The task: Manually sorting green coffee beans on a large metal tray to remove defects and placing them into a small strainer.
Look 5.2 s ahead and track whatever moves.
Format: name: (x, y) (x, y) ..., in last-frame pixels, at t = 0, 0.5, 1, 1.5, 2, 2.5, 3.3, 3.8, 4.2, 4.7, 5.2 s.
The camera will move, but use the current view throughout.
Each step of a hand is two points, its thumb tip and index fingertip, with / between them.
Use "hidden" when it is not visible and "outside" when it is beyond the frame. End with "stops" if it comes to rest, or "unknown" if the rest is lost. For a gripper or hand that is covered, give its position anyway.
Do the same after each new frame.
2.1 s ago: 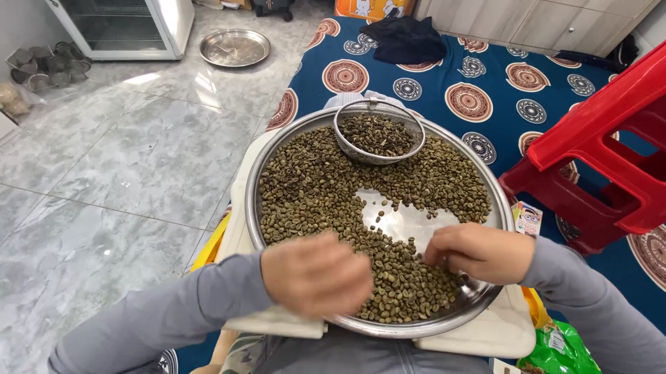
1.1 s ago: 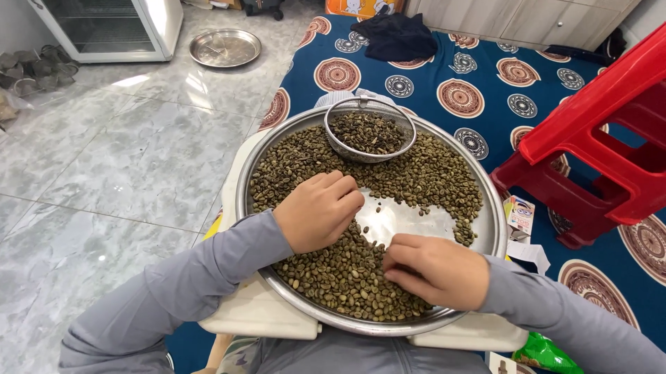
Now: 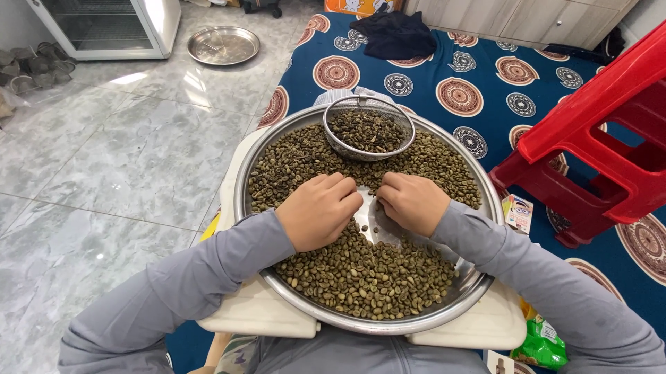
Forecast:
small heap of green coffee beans: hidden hidden (425, 196) (400, 204) (400, 209) (395, 211) stops
left hand: (354, 204)/(352, 202) (353, 204)/(351, 202) (351, 207)/(350, 205) (350, 207)/(349, 204) (369, 190)/(374, 184) (379, 200)/(379, 198) (379, 196)/(378, 194) (390, 195)/(385, 196) (381, 193)/(385, 186) (378, 193)/(377, 200) (376, 212)/(375, 209)
right hand: (381, 197)/(386, 194) (389, 130)/(393, 130) (413, 169)/(422, 162) (389, 189)/(387, 179) (401, 188)/(398, 186) (396, 200)/(395, 195) (398, 195)/(398, 194) (402, 189)/(400, 187) (404, 183)/(398, 183) (400, 198)/(396, 198) (398, 201)/(398, 199)

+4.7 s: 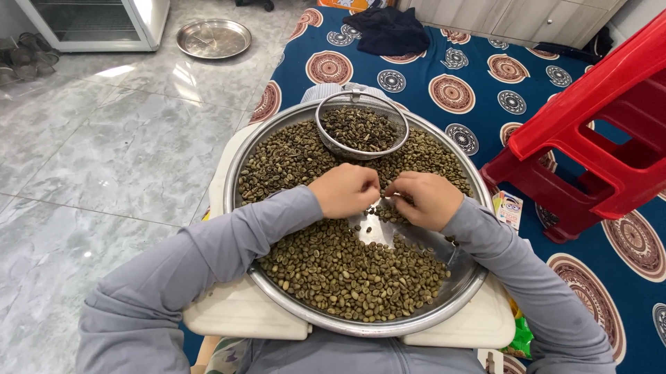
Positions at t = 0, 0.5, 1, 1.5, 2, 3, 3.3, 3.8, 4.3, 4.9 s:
left hand: (373, 191)/(372, 198) (371, 210)/(370, 207) (370, 202)/(368, 195) (360, 159)/(356, 166) (353, 170)/(354, 175) (358, 200)/(361, 200) (361, 203)/(363, 202) (363, 202)/(359, 193) (366, 183)/(370, 191) (375, 206)/(376, 206)
right hand: (396, 196)/(391, 196) (393, 199)/(394, 197) (407, 182)/(396, 189) (392, 198)/(382, 198) (385, 197)/(372, 194) (393, 204)/(378, 200) (389, 202)/(375, 196) (378, 203)/(373, 199) (396, 189)/(390, 198) (405, 184)/(394, 197)

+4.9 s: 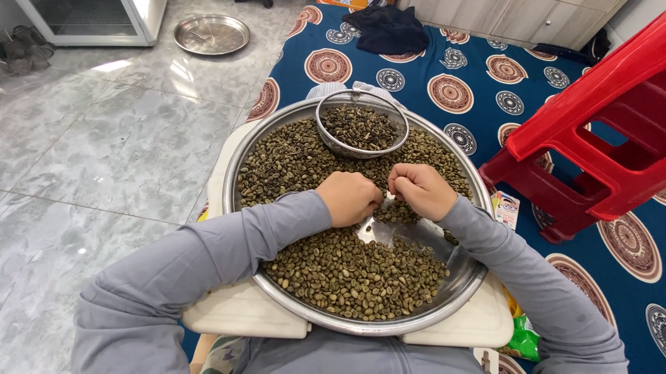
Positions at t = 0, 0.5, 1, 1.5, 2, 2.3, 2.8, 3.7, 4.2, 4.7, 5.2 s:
left hand: (372, 204)/(373, 203) (378, 177)/(376, 181) (358, 170)/(363, 183) (347, 194)/(350, 195) (348, 198)/(349, 195) (350, 203)/(350, 202) (353, 202)/(353, 198) (353, 202)/(351, 203) (351, 199)/(348, 199) (351, 207)/(352, 205) (359, 218)/(360, 219)
right hand: (403, 182)/(392, 195) (400, 187)/(387, 198) (385, 204)/(379, 202) (396, 185)/(393, 193) (399, 172)/(404, 197) (401, 178)/(397, 190) (388, 197)/(377, 194) (399, 177)/(399, 188) (402, 184)/(394, 189) (390, 197)/(371, 196) (390, 193)/(383, 200)

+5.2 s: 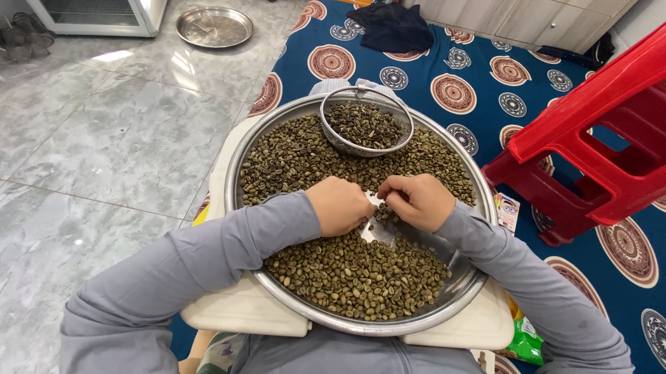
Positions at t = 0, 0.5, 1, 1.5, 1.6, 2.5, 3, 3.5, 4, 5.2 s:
left hand: (359, 215)/(360, 216) (365, 187)/(364, 200) (371, 218)/(376, 219) (377, 218)/(373, 213) (382, 204)/(375, 206) (375, 215)/(378, 215) (374, 170)/(374, 185) (365, 216)/(373, 217) (355, 195)/(368, 191) (362, 193)/(364, 192)
right hand: (391, 191)/(384, 198) (392, 225)/(385, 222) (404, 224)/(394, 218) (399, 222)/(390, 213) (398, 222)/(389, 214) (402, 208)/(394, 207) (411, 149)/(423, 168) (389, 185)/(386, 186) (399, 192)/(385, 190) (388, 202)/(380, 197)

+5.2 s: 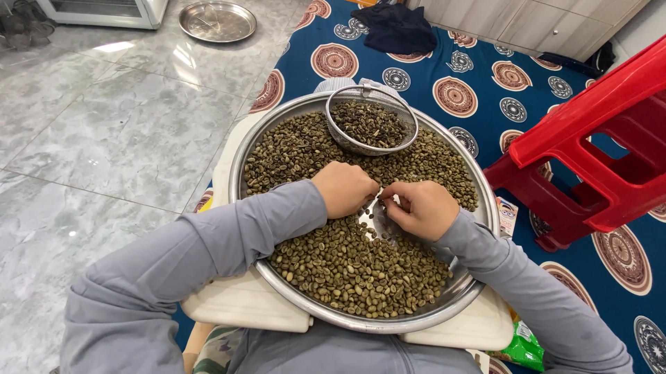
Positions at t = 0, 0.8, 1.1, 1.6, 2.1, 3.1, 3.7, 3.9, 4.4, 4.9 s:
left hand: (366, 194)/(368, 193) (387, 175)/(374, 193) (380, 182)/(368, 192) (364, 190)/(366, 186) (370, 197)/(369, 195) (368, 160)/(365, 164) (368, 106)/(382, 98) (368, 121)/(377, 120) (372, 169)/(373, 167) (363, 177)/(364, 175)
right hand: (392, 203)/(384, 198) (390, 195)/(390, 192) (388, 195)/(384, 191) (392, 195)/(387, 190) (388, 199)/(381, 193) (380, 200)/(376, 194) (380, 115)/(379, 108) (376, 161)/(372, 158) (369, 196)/(367, 191) (391, 197)/(382, 197)

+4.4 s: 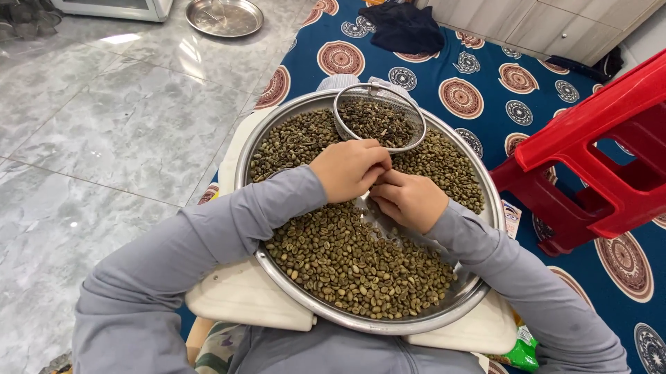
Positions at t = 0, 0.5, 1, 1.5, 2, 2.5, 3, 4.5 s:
left hand: (381, 169)/(382, 167) (371, 176)/(372, 175) (367, 186)/(367, 183) (367, 189)/(365, 187) (375, 185)/(372, 179) (374, 175)/(378, 190) (377, 192)/(378, 190) (369, 187)/(377, 188)
right hand: (377, 196)/(375, 191) (398, 198)/(390, 197) (394, 217)/(388, 211) (396, 210)/(392, 203) (398, 210)/(394, 206) (405, 195)/(399, 195) (411, 182)/(398, 186) (396, 186)/(388, 182)

